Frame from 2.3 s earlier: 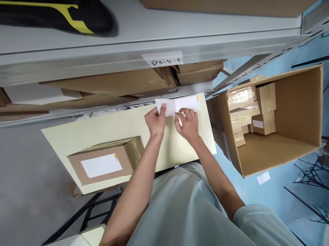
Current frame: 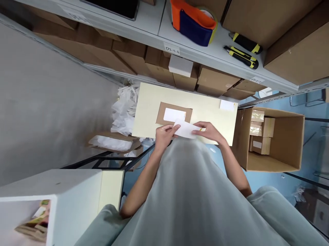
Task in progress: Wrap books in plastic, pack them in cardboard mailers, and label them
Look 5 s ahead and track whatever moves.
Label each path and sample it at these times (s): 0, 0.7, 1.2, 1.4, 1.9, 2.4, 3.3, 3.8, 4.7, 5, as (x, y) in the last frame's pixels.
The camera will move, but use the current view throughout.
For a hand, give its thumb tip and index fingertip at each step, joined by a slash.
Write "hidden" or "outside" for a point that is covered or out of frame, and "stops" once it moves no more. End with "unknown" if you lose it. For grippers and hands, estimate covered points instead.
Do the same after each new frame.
white adhesive label: (187, 130) (172, 121) (156, 123) (149, 123) (113, 131) (77, 122) (132, 129) (159, 137) (166, 125) (181, 125)
white label backing paper: hidden hidden hidden hidden hidden hidden (118, 116) (14, 83) hidden hidden
left hand: (181, 124)/(178, 128) (165, 145)/(166, 145) (148, 148)/(150, 147) (141, 150)/(143, 148) (122, 147)/(128, 146) (101, 141)/(112, 143) (106, 116)/(105, 117) (93, 79)/(94, 84) (157, 113)/(168, 117) (167, 113)/(176, 120)
right hand: (192, 128)/(193, 126) (171, 127)/(180, 134) (155, 130)/(166, 136) (149, 131)/(160, 137) (133, 134)/(147, 135) (94, 144)/(111, 140) (149, 138)/(151, 140) (166, 143)/(169, 144) (181, 136)/(179, 135) (191, 127)/(191, 131)

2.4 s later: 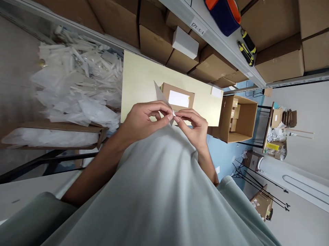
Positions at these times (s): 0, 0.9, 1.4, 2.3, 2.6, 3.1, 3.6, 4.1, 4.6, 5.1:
white adhesive label: (161, 96) (176, 108) (200, 115) (191, 106) (199, 108) (192, 112) (184, 102) (180, 101) stops
white label backing paper: hidden (122, 95) outside hidden hidden hidden hidden hidden hidden hidden
left hand: (177, 116)/(173, 119) (105, 94)/(105, 95) (101, 38)/(98, 46) (186, 94)/(190, 99) (194, 95)/(196, 102) (184, 107)/(176, 104) (176, 95)/(170, 96) (174, 96)/(167, 96) (172, 96)/(167, 97) (171, 95)/(167, 96)
right hand: (172, 118)/(171, 116) (193, 116)/(192, 117) (205, 119)/(204, 121) (200, 116)/(195, 116) (205, 109)/(202, 113) (202, 111)/(200, 116) (192, 102)/(192, 105) (188, 102)/(188, 105) stops

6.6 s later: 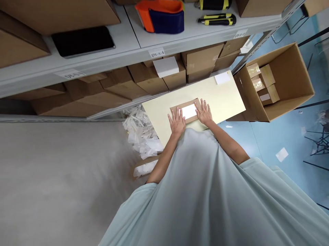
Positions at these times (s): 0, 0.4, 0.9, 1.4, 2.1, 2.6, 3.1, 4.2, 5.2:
small brown cardboard mailer box: (187, 112) (187, 112) (212, 112) (223, 101) (284, 88) (255, 94) (259, 93) hidden hidden
white adhesive label: (188, 111) (188, 111) (216, 103) hidden hidden hidden hidden hidden hidden
left hand: (184, 118)/(181, 109) (175, 121)/(167, 120) (201, 111)/(198, 109) unknown
right hand: (196, 110)/(195, 103) (206, 113)/(209, 110) (233, 114)/(227, 111) (233, 108)/(230, 103) (295, 87)/(296, 83) (257, 97)/(256, 94) (262, 97)/(258, 95) (190, 221)/(183, 221) outside

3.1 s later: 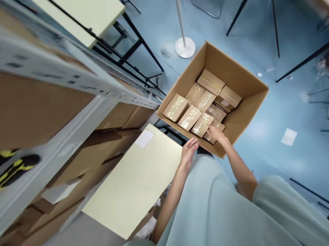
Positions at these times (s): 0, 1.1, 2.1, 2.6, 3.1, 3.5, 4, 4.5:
left hand: (197, 144)/(194, 138) outside outside outside outside outside outside outside
right hand: (207, 130)/(205, 126) outside outside outside outside outside outside outside

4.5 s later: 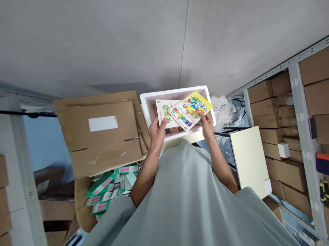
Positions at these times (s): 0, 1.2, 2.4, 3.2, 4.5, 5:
white children's math book: (168, 113) (287, 184) (321, 179) (313, 174) (308, 168) (307, 169)
left hand: (167, 118)/(166, 118) (288, 194)/(273, 182) (318, 179)/(302, 171) (309, 167)/(297, 158) (312, 166)/(295, 161) (304, 171)/(298, 167)
right hand: (200, 112)/(198, 111) (290, 197)/(278, 188) outside/(315, 180) (322, 182)/(305, 174) (314, 177)/(303, 171) (311, 176)/(298, 168)

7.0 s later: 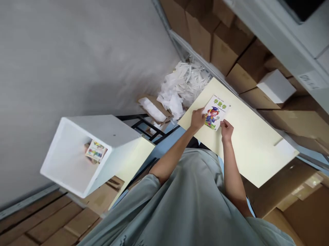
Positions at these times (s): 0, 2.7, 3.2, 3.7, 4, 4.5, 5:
white children's math book: (215, 113) (196, 107) stops
left hand: (203, 114)/(205, 109) (158, 112)/(158, 111) (162, 109)/(161, 110) (157, 108)/(159, 109) (152, 111)/(154, 111) unknown
right hand: (221, 119)/(219, 119) (162, 110)/(164, 110) (169, 108)/(170, 109) (169, 103)/(172, 105) (171, 105)/(174, 106) unknown

